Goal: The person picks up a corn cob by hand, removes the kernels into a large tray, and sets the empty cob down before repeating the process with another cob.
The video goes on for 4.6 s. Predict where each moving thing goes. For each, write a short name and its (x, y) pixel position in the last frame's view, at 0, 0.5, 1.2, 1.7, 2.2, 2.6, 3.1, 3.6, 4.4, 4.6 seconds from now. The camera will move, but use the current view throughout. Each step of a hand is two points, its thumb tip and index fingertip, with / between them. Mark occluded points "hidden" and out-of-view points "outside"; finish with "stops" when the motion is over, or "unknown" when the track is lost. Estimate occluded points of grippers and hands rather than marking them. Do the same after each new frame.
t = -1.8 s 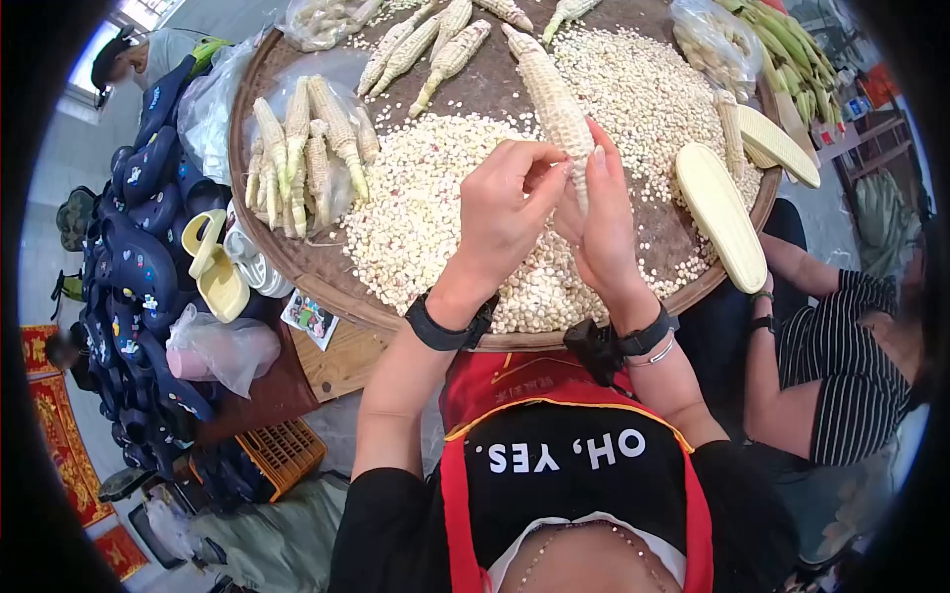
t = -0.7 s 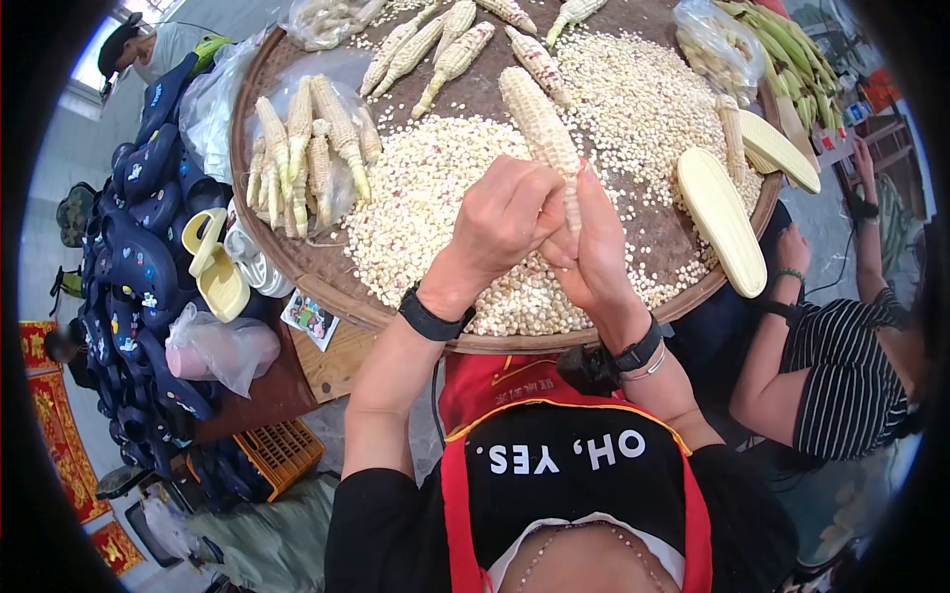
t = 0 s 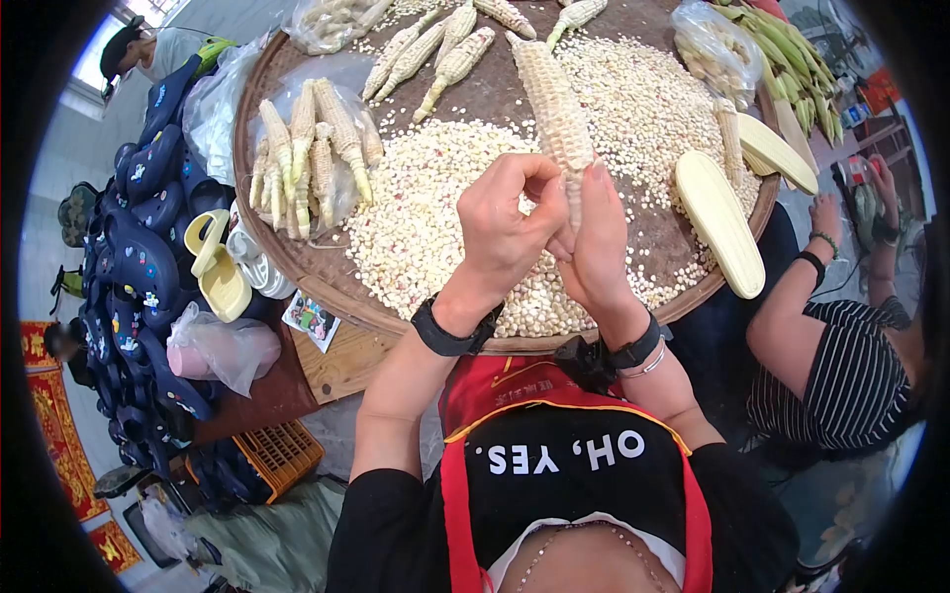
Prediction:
stripped pale corn cob: (555, 110) (539, 126) (364, 130) (255, 161) (252, 172) stops
left hand: (555, 186)/(547, 177) (508, 137)/(507, 108) (365, 152)/(355, 138) (263, 180)/(254, 159) (252, 187)/(240, 173) (362, 137)/(364, 127) (511, 221)/(514, 196) (509, 221)/(518, 208) (468, 207)/(470, 186) (439, 192)/(438, 175)
right hand: (602, 164)/(572, 139) (590, 167)/(551, 153) (652, 268)/(626, 200) unknown

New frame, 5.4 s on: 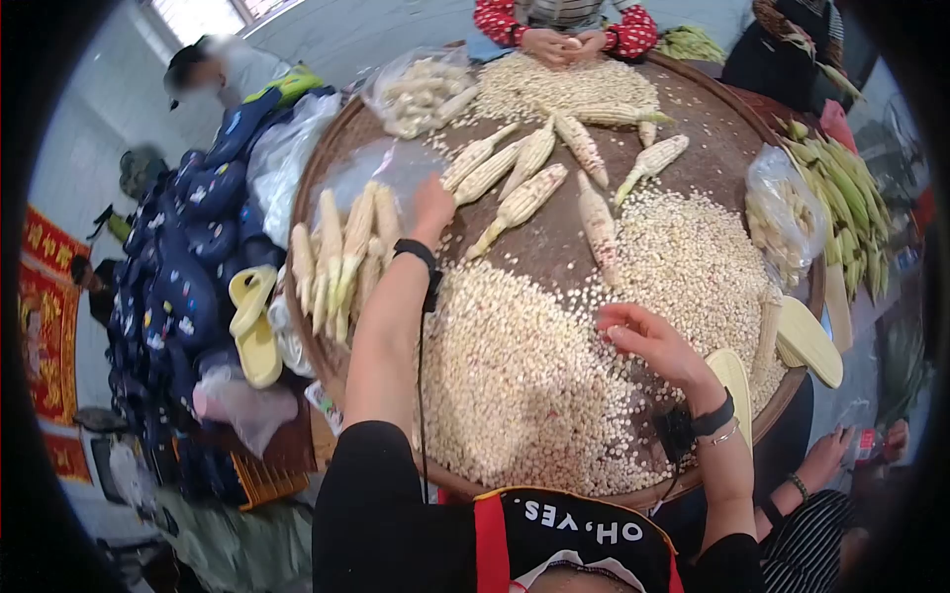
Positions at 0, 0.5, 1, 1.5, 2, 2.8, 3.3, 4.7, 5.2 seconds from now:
long white corn ear with a few pink kernels: (472, 159) (480, 168) (539, 209) (635, 393) (646, 414) (631, 402) (613, 408) (579, 434) (553, 454)
left hand: (445, 192)/(436, 176) (487, 188)/(475, 197) (504, 220)/(521, 235) (587, 354)/(612, 385) (573, 371)/(603, 357) (607, 410)/(622, 383) (555, 377)/(588, 356) (551, 407)/(542, 398) (542, 417)/(526, 417)
right hand: (612, 332)/(601, 313) (597, 308)/(586, 298) (608, 334)/(598, 301) (700, 397)/(675, 371) (698, 430)/(674, 404) (673, 434)/(665, 397) (622, 454)/(661, 387) (596, 452)/(638, 429) (548, 480)/(584, 439)

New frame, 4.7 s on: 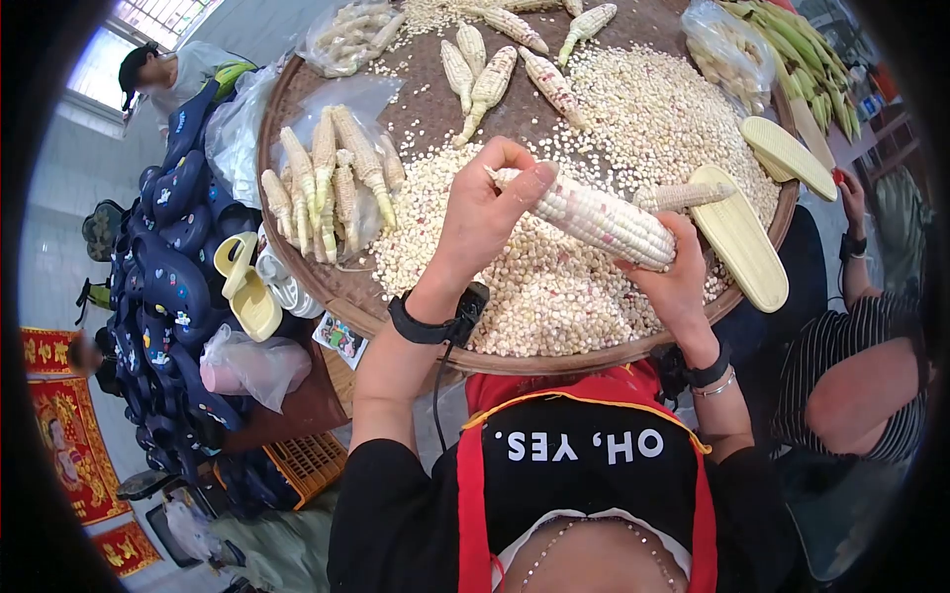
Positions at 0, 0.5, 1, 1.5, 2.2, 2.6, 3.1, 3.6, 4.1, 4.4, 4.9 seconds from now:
long white corn ear with a few pink kernels: (591, 216) (572, 244) (545, 247) (554, 221) (567, 200) (580, 188) (602, 168) (599, 168) (598, 170) (608, 186) (608, 186)
red-speckled corn ear with a green stalk: (491, 82) (491, 82) (491, 82) (491, 82) (491, 82) (491, 82) (496, 70) (497, 61) (509, 111) (551, 169) (572, 185)
left hand: (548, 169)/(537, 178) (544, 192)/(529, 205) (497, 178)/(501, 208) (446, 147)/(460, 146) (274, 197)/(271, 184) (319, 146)/(314, 128) (509, 97)/(484, 74) (489, 95)/(484, 66) (502, 178)/(500, 112) (545, 234)/(548, 175) (564, 236)/(566, 191)
right hand: (619, 262)/(652, 218) (580, 301)/(601, 246) (563, 306)/(572, 257) (554, 286)/(558, 233) (581, 228)/(579, 216) (592, 210)/(588, 206) (605, 197)/(607, 185) (605, 210)/(623, 178) (608, 219)/(624, 183) (563, 194)/(543, 176) (583, 202)/(565, 181)

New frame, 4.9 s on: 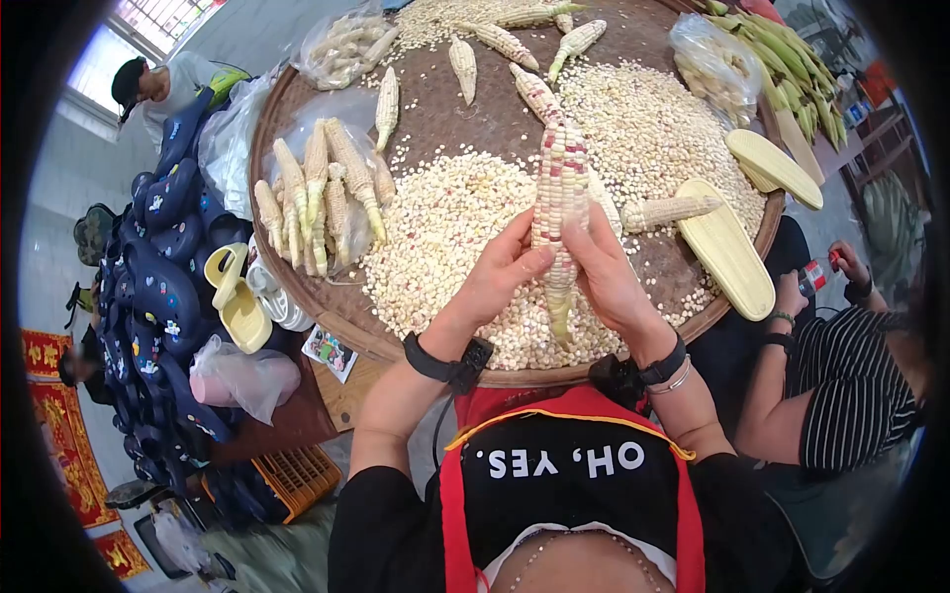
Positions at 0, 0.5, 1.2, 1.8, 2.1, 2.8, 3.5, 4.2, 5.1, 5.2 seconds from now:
long white corn ear with a few pink kernels: (604, 208) (588, 188) (550, 191) (539, 204) (553, 215) (540, 212) (528, 216) stops
red-speckled corn ear with a green stalk: (561, 200) (494, 134) (514, 111) stops
left hand: (553, 250)/(555, 207) (493, 122)/(504, 129) (515, 171)/(515, 143) (490, 208)/(491, 167) (496, 209)/(486, 177) (486, 177)/(507, 180) (470, 189)/(496, 191) (475, 191)/(497, 196) (481, 193)/(504, 195) (495, 198)/(517, 203)
right hand: (572, 217)/(554, 196) (589, 229)/(612, 191) (563, 238)/(544, 197) (548, 247)/(557, 186) (566, 244)/(571, 192) (563, 250)/(566, 196) (560, 246)/(560, 200) stops

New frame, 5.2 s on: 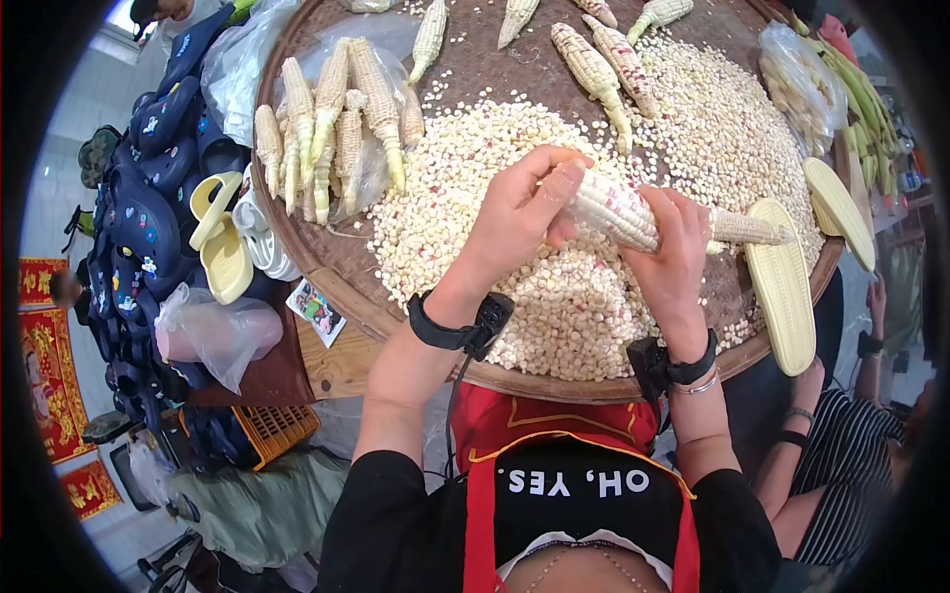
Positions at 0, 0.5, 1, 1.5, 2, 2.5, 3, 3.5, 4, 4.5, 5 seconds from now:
left hand: (567, 165)/(590, 177) (559, 159)/(581, 169) (563, 167)/(575, 172) (590, 203)/(590, 176) (580, 182)/(589, 174) (573, 175)/(587, 189) (558, 159)/(589, 175) (562, 163)/(582, 162) (565, 168)/(578, 166) (572, 185)/(574, 159) (571, 203)/(570, 178)
right hand: (627, 239)/(642, 189) (611, 253)/(627, 197) (620, 247)/(636, 192) (616, 244)/(635, 188) (616, 247)/(641, 195) (622, 246)/(642, 195) (630, 240)/(652, 192) (616, 239)/(648, 191) (607, 249)/(632, 195) (600, 256)/(624, 197) (620, 246)/(636, 188)

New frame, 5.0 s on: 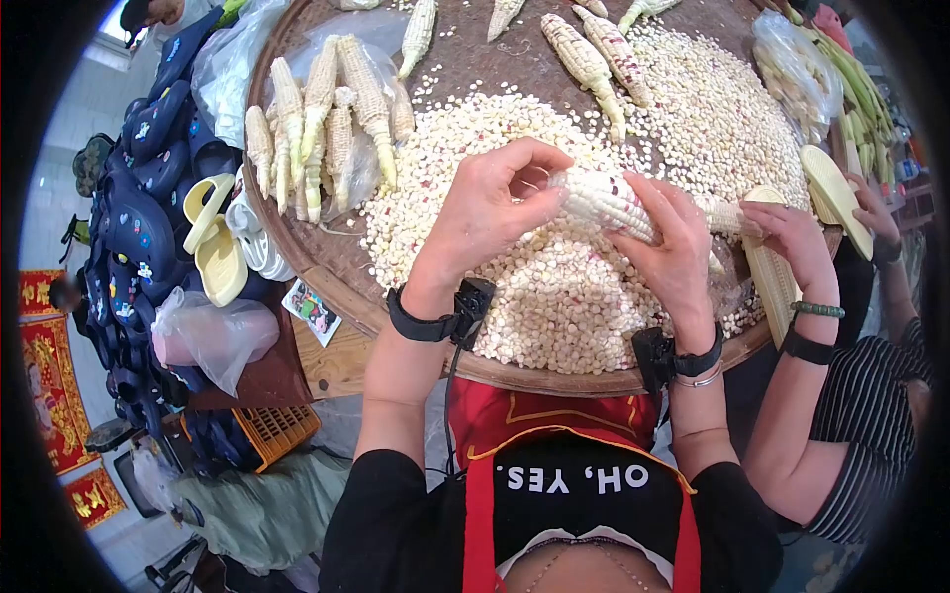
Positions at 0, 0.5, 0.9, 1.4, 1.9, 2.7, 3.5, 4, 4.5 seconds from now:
left hand: (563, 193)/(562, 167) (553, 185)/(560, 166) (544, 187)/(560, 169) (548, 177)/(563, 168) (558, 185)/(565, 176) (549, 180)/(561, 172) (553, 174)/(570, 163) (563, 183)/(574, 163) (550, 194)/(570, 179)

